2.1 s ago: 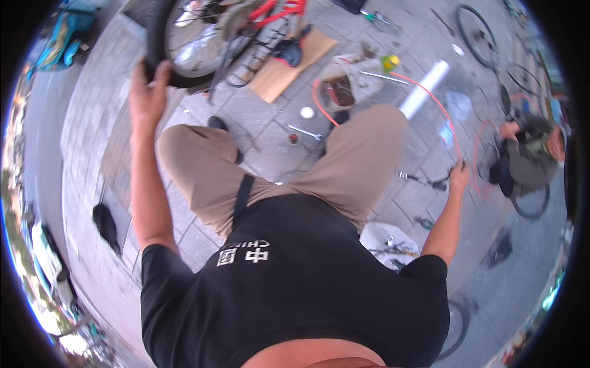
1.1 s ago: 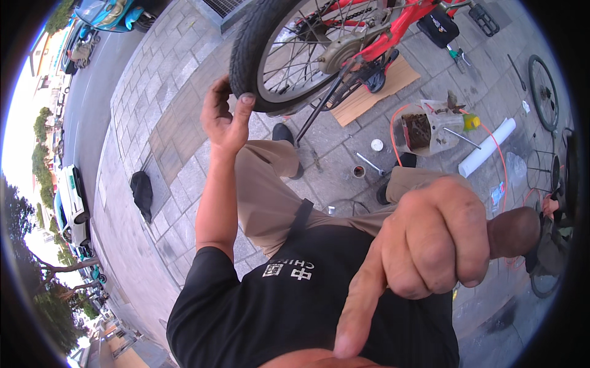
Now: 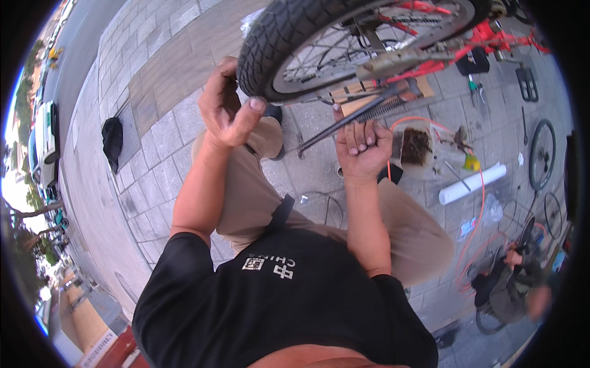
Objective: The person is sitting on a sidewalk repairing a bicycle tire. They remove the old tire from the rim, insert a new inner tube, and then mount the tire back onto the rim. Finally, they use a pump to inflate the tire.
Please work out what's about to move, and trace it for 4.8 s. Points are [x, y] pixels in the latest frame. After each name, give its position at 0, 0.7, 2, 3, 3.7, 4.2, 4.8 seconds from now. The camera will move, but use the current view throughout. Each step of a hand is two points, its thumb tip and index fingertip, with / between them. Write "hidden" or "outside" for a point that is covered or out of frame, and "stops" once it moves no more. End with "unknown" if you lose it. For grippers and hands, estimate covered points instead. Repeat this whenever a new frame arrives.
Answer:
bicycle rear wheel with black tire: [355, 39] [367, 30] [362, 31] [360, 30] [346, 31] [362, 21] [359, 19]
plastic jug toolbox with metal rod: [427, 150] [427, 150] [427, 150] [427, 150] [427, 150] [421, 145] [442, 171]
left hand: [259, 101]/[249, 62] [264, 98]/[254, 62] [256, 102]/[249, 65] [257, 107]/[259, 64] [257, 82]/[245, 60] [262, 64]/[248, 46] [255, 61]/[241, 50]
right hand: [380, 121]/[374, 142] [342, 106]/[334, 121] [302, 116]/[310, 123] [308, 125]/[313, 126] [371, 160]/[375, 154] [440, 148]/[442, 139] [458, 191]/[462, 186]

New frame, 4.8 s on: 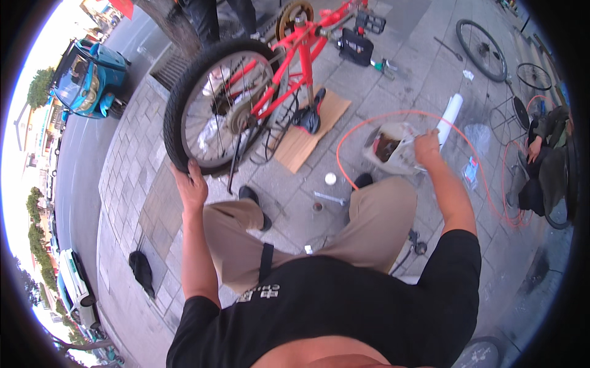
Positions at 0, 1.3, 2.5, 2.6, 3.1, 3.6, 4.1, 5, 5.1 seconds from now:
plastic jug toolbox with metal rod: [398, 149] [453, 224] stops
small grease jar: [317, 207] [317, 207] [313, 204] [310, 209] [318, 208] [323, 203] [311, 203] [458, 207] [456, 203]
white round jar lid: [330, 178] [330, 178] [318, 200] [315, 206] [324, 204] [329, 199] [317, 198] [459, 204] [456, 200]
left hand: [192, 160]/[186, 158] [179, 187]/[155, 187] [320, 216]/[315, 194] [316, 220]/[316, 199] [323, 216]/[325, 190] [326, 213]/[327, 189] [315, 209]/[312, 184] [295, 205]/[289, 199] [295, 206]/[287, 199]
right hand: [421, 150]/[423, 144] [347, 183]/[345, 177] [321, 213]/[315, 189] [322, 216]/[307, 195] [321, 200]/[333, 200] [330, 188]/[333, 207] [315, 186]/[318, 204] [450, 206]/[460, 206] [451, 208]/[461, 205]

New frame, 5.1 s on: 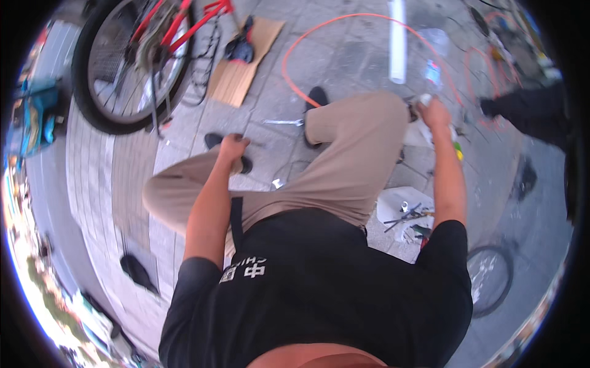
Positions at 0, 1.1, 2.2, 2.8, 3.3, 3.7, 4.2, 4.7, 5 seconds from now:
shiny silver wrench: [284, 121] [278, 132] [436, 58] [446, 238] [441, 209] [437, 213] [454, 188] [423, 167] [439, 167]
dull metal wrenches: [256, 144] [258, 151] [234, 132] [222, 95] [246, 34] [249, 45] [357, 74] [427, 132] [433, 136]
left hand: [249, 140]/[240, 136] [263, 152]/[259, 160] [241, 134]/[241, 134] [231, 100]/[231, 95] [256, 34]/[260, 31] [256, 42]/[261, 39] [369, 68]/[374, 59] [433, 141]/[431, 131] [432, 133]/[423, 115]
right hand: [421, 108]/[431, 104] [289, 133]/[287, 130] [443, 80]/[444, 76] [452, 245]/[451, 251] [447, 223]/[448, 218] [444, 224]/[443, 219] [452, 187]/[450, 183] [426, 178]/[418, 172] [444, 174]/[437, 169]

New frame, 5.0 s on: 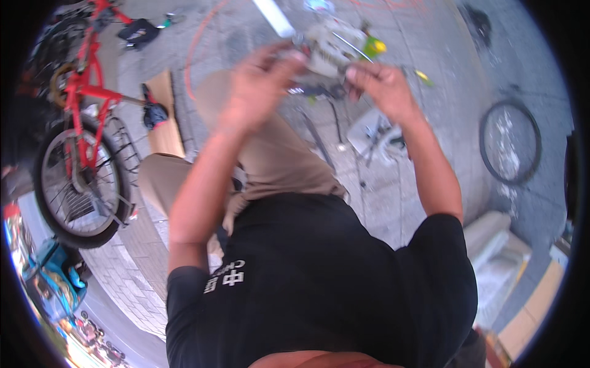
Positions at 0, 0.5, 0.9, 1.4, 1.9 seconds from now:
shiny silver wrench: [343, 74] [389, 118] [396, 119] hidden hidden
dull metal wrenches: [309, 53] [390, 121] [394, 122] hidden hidden
left hand: [292, 54]/[283, 46] [124, 103]/[133, 95] [123, 118]/[131, 111] [124, 117]/[133, 111] [122, 125]/[131, 118]
right hand: [354, 76]/[349, 77] [400, 119]/[398, 114] [406, 121]/[402, 114] [397, 127]/[395, 126] [389, 127]/[389, 126]

